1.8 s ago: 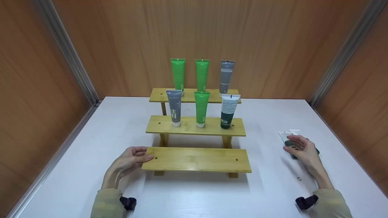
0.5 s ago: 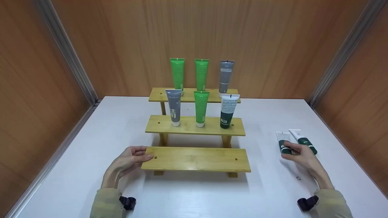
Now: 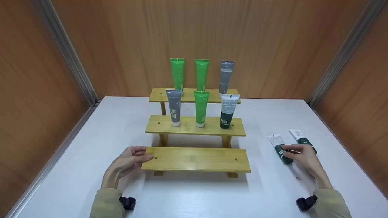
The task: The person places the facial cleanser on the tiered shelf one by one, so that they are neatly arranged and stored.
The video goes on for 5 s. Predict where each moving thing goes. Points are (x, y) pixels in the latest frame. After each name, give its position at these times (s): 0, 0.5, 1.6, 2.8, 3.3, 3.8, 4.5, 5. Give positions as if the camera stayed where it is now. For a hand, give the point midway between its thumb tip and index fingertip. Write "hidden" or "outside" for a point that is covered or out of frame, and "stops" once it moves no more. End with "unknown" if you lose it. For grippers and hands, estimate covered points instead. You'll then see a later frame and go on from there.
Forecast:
white and dark green cleanser tube: (279, 148) (279, 154) (277, 152) (269, 142) (262, 139) (248, 139) (224, 140) (208, 139)
right hand: (280, 151) (280, 149) (277, 151) (266, 139) (258, 136) (244, 136) (220, 138) (204, 137)

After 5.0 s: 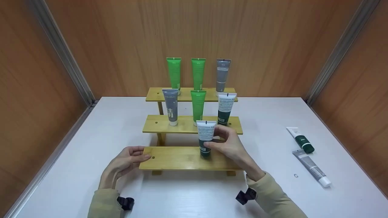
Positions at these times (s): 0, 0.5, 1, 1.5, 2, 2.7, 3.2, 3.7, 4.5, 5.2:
white and dark green cleanser tube: (206, 138) (189, 139) (177, 141) (171, 142) stops
right hand: (202, 136) (186, 137) (174, 139) (167, 141) (166, 142) (166, 143) (173, 143) (224, 141) (298, 155) (304, 158)

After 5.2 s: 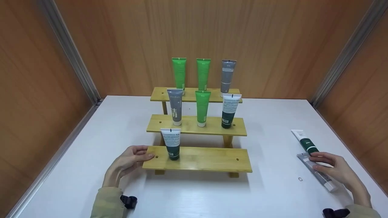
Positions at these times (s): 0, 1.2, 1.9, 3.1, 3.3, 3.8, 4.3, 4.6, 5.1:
gray cleanser tube with white cap: (316, 171) (316, 174) (307, 165) (286, 150) (282, 148) (272, 145) (264, 143) (258, 142) (246, 140)
right hand: (309, 162) (305, 166) (299, 159) (281, 143) (278, 140) (269, 138) (262, 136) (256, 134) (244, 132)

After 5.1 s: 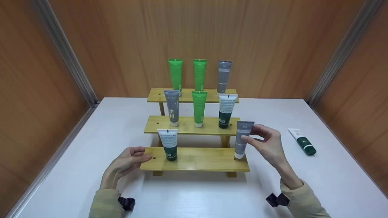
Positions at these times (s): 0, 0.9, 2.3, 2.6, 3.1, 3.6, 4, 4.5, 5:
gray cleanser tube with white cap: (242, 139) (221, 138) (201, 141) stops
right hand: (241, 132) (220, 131) (199, 135) (198, 136) (198, 137) (198, 137) (209, 136) (261, 127) (290, 134)

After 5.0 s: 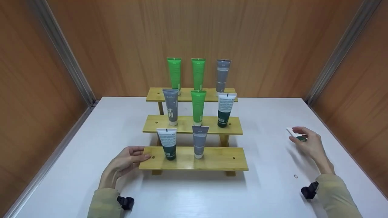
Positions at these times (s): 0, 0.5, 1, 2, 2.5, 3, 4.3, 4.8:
white and dark green cleanser tube: (300, 139) (299, 139) (300, 139) (298, 149) (297, 149) (297, 149) (293, 144) (288, 140)
right hand: (289, 133) (293, 140) (294, 141) (296, 142) (294, 144) (294, 144) (290, 139) (285, 135)

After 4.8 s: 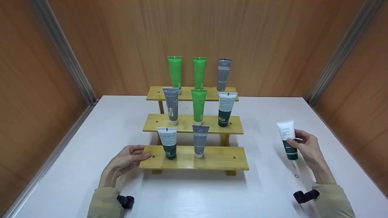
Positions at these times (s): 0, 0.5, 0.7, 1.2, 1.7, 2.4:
white and dark green cleanser tube: (289, 140) (281, 139) (276, 138) (265, 138) (252, 138) (232, 142)
right hand: (285, 135) (279, 133) (274, 132) (263, 131) (251, 132) (230, 137)

